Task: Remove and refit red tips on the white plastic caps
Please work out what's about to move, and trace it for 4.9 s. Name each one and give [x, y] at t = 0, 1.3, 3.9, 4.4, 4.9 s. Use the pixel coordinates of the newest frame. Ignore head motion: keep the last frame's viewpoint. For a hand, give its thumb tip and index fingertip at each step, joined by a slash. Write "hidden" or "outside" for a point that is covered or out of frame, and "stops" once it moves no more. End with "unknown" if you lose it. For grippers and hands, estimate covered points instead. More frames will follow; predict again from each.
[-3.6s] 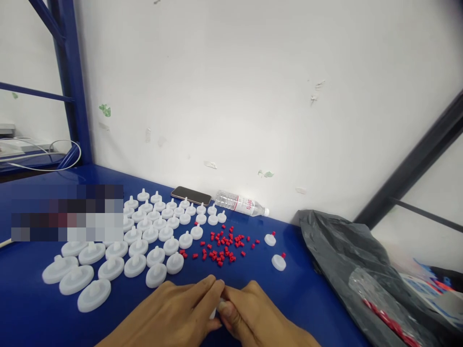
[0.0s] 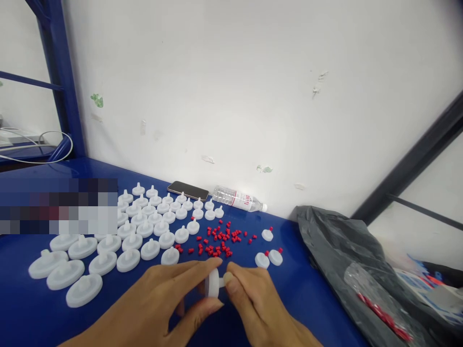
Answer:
white plastic nozzle cap: [213, 283] hidden [285, 251] stops
white plastic nozzle cap: [170, 256] [187, 274] [207, 318] [217, 255] [251, 244]
small red tip: hidden [246, 243] hidden hidden [256, 237]
right hand: [225, 279]/[222, 303] [249, 244]/[245, 238] [217, 310]/[218, 316] [230, 257]/[228, 265] [257, 238]/[255, 241]

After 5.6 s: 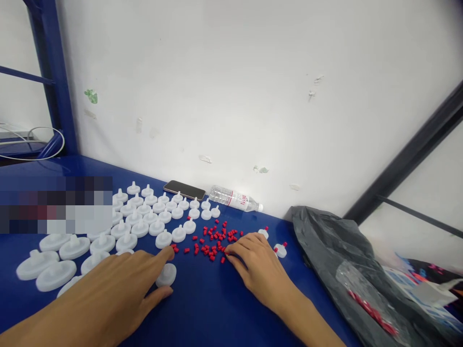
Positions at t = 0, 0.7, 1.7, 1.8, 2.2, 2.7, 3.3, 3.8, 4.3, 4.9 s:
white plastic nozzle cap: [166, 275] [172, 266] [189, 286] [190, 287] [201, 282] [204, 290] [203, 291] [242, 272] hidden hidden
white plastic nozzle cap: [163, 239] [163, 239] [163, 239] [163, 239] [163, 239] [163, 239] [163, 239] [164, 240] [155, 257] [154, 263]
small red tip: [225, 253] hidden [211, 283] [210, 284] [220, 278] [221, 285] [216, 282] hidden hidden hidden
left hand: [160, 276]/[170, 259] [171, 267]/[180, 248] [178, 288]/[194, 272] [177, 289]/[194, 275] [191, 289]/[208, 272] [186, 293]/[214, 277] [197, 296]/[213, 282] [160, 239]/[166, 234] [150, 250]/[157, 241] [142, 262]/[151, 259]
right hand: [231, 255]/[225, 256] [234, 270]/[228, 276] [197, 293]/[205, 287] [197, 291]/[205, 286] [218, 279]/[212, 287] [221, 285]/[223, 311] [216, 287]/[220, 311] [245, 247]/[263, 278] [213, 283]/[215, 277] [217, 275]/[215, 273]

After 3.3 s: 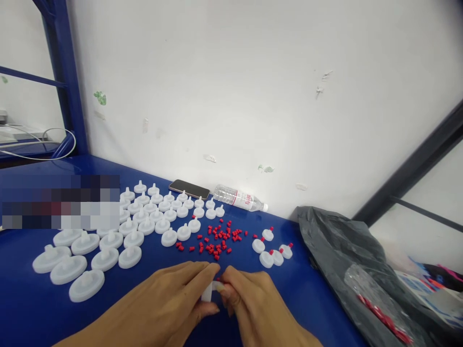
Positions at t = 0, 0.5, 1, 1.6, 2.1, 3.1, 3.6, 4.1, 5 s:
white plastic nozzle cap: [208, 290] [247, 272] hidden hidden hidden [252, 268] stops
white plastic nozzle cap: [169, 237] [170, 238] [161, 254] [160, 261] [190, 269] [209, 286] [211, 293] [220, 271] [270, 244]
small red tip: [221, 281] hidden hidden hidden hidden [258, 260] stops
small red tip: [219, 282] [219, 282] [219, 282] [219, 275] [220, 272] hidden hidden hidden hidden
left hand: [202, 294]/[218, 281] [165, 237]/[171, 232] [156, 248]/[163, 239] [148, 259]/[157, 256] [171, 273]/[204, 257] [201, 286]/[212, 261] unknown
right hand: [221, 286]/[225, 311] [250, 247]/[269, 278] [218, 283]/[220, 277] [221, 274]/[220, 273] [220, 272]/[218, 274] [223, 283]/[223, 304] [228, 287]/[224, 303] [236, 269]/[237, 293] [276, 236]/[277, 243]

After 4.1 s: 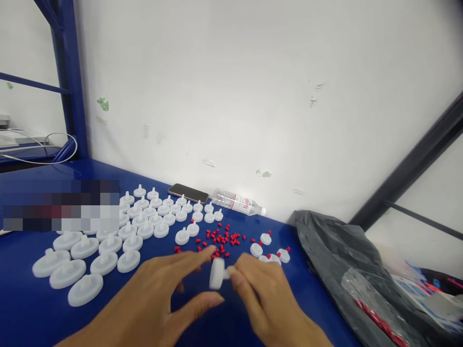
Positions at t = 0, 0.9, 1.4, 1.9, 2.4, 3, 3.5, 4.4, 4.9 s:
white plastic nozzle cap: [218, 274] [268, 248] hidden hidden hidden hidden [271, 250] stops
white plastic nozzle cap: [182, 237] [176, 243] [173, 246] [173, 238] [178, 241] [194, 258] [202, 272] [208, 278] [211, 292]
small red tip: hidden hidden hidden hidden [247, 244] [245, 237] [217, 275] [222, 275] [229, 289]
left hand: [209, 287]/[207, 254] [152, 246]/[187, 232] [165, 247]/[170, 254] [164, 242]/[174, 238] [172, 244]/[182, 237] [187, 262]/[204, 245] [188, 275]/[209, 261] [205, 283]/[216, 265] [207, 304]/[216, 276]
right hand: [233, 272]/[234, 296] [274, 240]/[274, 247] [253, 238]/[247, 247] [252, 242]/[247, 247] [253, 247]/[245, 247] [252, 240]/[245, 239] [222, 279]/[214, 254] [219, 278]/[215, 261] [227, 292]/[228, 307]

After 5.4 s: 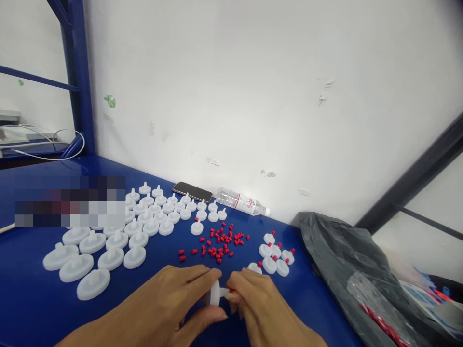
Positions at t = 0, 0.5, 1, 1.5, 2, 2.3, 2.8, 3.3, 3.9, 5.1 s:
white plastic nozzle cap: [215, 293] [216, 287] [279, 290] [280, 281] stops
white plastic nozzle cap: [197, 227] [197, 227] [197, 227] [197, 227] [199, 225] [201, 223] [179, 236] [199, 259] [204, 267] [216, 290]
small red tip: [231, 291] hidden hidden hidden hidden hidden hidden hidden hidden [286, 273]
small red tip: hidden hidden hidden hidden [229, 256] [230, 253] [232, 254] [233, 255] [221, 262] [232, 286]
left hand: [220, 310]/[221, 283] [223, 308]/[218, 279] [177, 239]/[181, 249] [184, 244]/[194, 243] [204, 233]/[199, 227] [195, 223]/[196, 221] [176, 241]/[178, 226] [192, 262]/[205, 247] [194, 271]/[211, 258] [210, 295]/[226, 274]
right hand: [234, 291]/[235, 312] [229, 288]/[228, 306] [276, 260]/[302, 278] [264, 244]/[269, 257] [234, 258]/[228, 259] [235, 256]/[231, 258] [238, 254]/[234, 254] [235, 255]/[228, 245] [222, 270]/[220, 262] [231, 290]/[228, 304]

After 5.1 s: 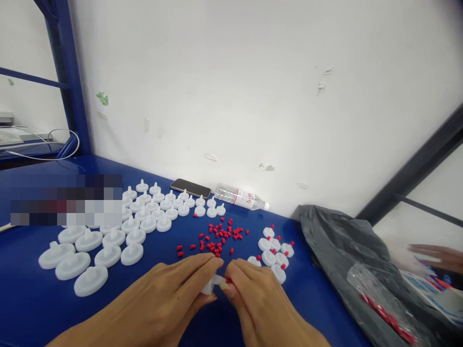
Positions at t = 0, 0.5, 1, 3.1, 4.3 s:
white plastic nozzle cap: [210, 284] [208, 290] [205, 293] hidden hidden
white plastic nozzle cap: [132, 254] [132, 254] [132, 254] [177, 295] [197, 288]
small red tip: [231, 252] [231, 252] [231, 252] [231, 265] [223, 272]
left hand: [204, 290]/[223, 269] [196, 301]/[218, 273] [188, 299]/[216, 280] [174, 305]/[194, 276] [192, 298]/[198, 286]
right hand: [227, 285]/[225, 298] [228, 284]/[224, 304] [220, 286]/[215, 301] [232, 268]/[229, 265] [217, 278]/[220, 265]

